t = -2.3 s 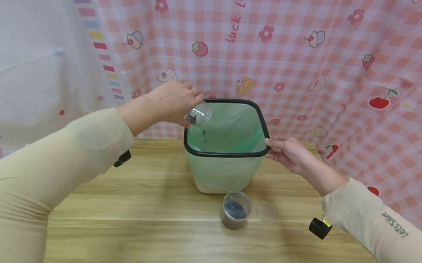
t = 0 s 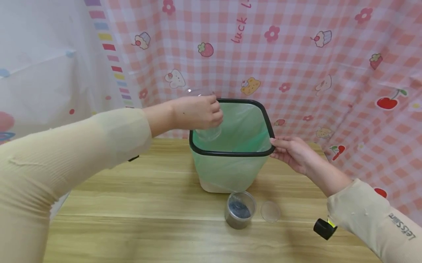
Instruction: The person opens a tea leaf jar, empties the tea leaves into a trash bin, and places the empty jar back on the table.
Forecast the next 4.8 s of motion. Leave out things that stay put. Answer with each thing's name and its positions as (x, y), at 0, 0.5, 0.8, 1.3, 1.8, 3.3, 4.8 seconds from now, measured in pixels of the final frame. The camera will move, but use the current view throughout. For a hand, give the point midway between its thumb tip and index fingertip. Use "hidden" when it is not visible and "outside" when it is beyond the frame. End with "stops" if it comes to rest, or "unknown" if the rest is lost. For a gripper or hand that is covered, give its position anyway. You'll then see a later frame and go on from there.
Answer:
small clear plastic jar: (206, 122) (207, 113) (204, 101) (178, 84) (157, 120) (173, 175) (175, 175)
left hand: (213, 117) (207, 113) (205, 100) (180, 90) (163, 118) (176, 170) (168, 174)
right hand: (265, 140) (265, 140) (265, 139) (265, 140) (266, 139) (266, 139) (271, 147)

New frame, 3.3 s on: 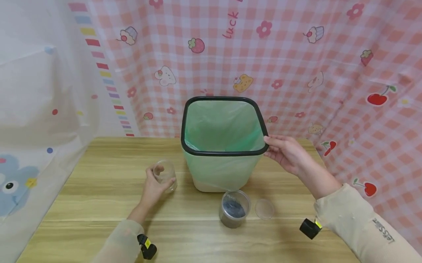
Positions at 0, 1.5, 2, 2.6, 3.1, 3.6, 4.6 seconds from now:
large clear tea leaf jar: (234, 210) (234, 210) (234, 210) (234, 210) (233, 210) (232, 209) (223, 202)
left hand: (168, 170) (160, 175) (184, 191) (217, 208) (228, 206) (230, 204) (223, 198)
right hand: (259, 138) (265, 145) (257, 169) (241, 194) (236, 200) (232, 201) (228, 187)

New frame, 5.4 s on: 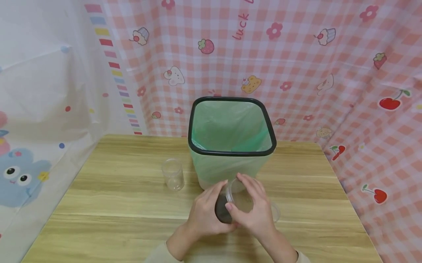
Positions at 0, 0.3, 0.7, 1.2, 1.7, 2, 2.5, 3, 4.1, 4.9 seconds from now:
large clear tea leaf jar: (230, 204) (230, 204) (228, 211) (225, 204) (221, 189) (221, 194) (214, 220) (215, 194) (217, 216) (221, 200)
large clear screw lid: (241, 197) (242, 197) (239, 207) (235, 198) (228, 181) (229, 186) (226, 210) (221, 187) (231, 211) (231, 195)
left hand: (232, 200) (232, 201) (232, 205) (228, 199) (219, 184) (221, 189) (216, 208) (216, 192) (218, 212) (219, 199)
right hand: (230, 187) (229, 187) (226, 197) (228, 193) (233, 181) (230, 182) (232, 201) (240, 176) (226, 205) (231, 185)

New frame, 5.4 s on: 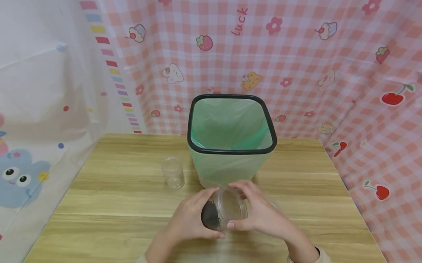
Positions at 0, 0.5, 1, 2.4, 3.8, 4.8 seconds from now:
left hand: (221, 208) (221, 210) (218, 202) (215, 201) (218, 208) (217, 203)
right hand: (226, 200) (228, 201) (228, 191) (225, 191) (224, 199) (229, 192)

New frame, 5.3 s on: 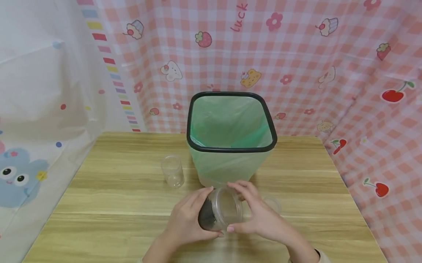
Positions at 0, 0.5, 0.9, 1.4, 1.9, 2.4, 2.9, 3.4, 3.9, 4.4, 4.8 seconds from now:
large clear tea leaf jar: (217, 210) (217, 209) (217, 206) (218, 208) (216, 213) (209, 210) (207, 208) (207, 208) (207, 208) (205, 206) (199, 204)
large clear screw lid: (229, 207) (228, 206) (229, 203) (231, 206) (240, 209) (247, 203) (243, 205) (240, 209) (240, 212) stops
left hand: (217, 209) (216, 207) (217, 204) (216, 206) (218, 211) (209, 208) (207, 207) (206, 206) (206, 206) (205, 204) (198, 203)
right hand: (225, 201) (231, 194) (227, 196) (228, 197) (235, 201) (242, 196) (238, 201) (236, 204) (235, 207) (234, 206) (246, 188)

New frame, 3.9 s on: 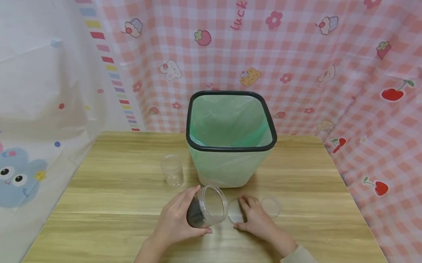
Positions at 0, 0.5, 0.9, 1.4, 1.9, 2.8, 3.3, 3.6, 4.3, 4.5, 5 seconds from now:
large clear tea leaf jar: (206, 207) (205, 206) (198, 204) (195, 204) (190, 203) (162, 165) (160, 132) (167, 115) (182, 108) (184, 102) (187, 103)
left hand: (206, 206) (204, 204) (198, 202) (194, 201) (190, 201) (162, 163) (161, 134) (167, 118) (184, 108) (185, 102) (188, 104)
right hand: (235, 207) (234, 205) (245, 188) (276, 144) (269, 129) (268, 134) stops

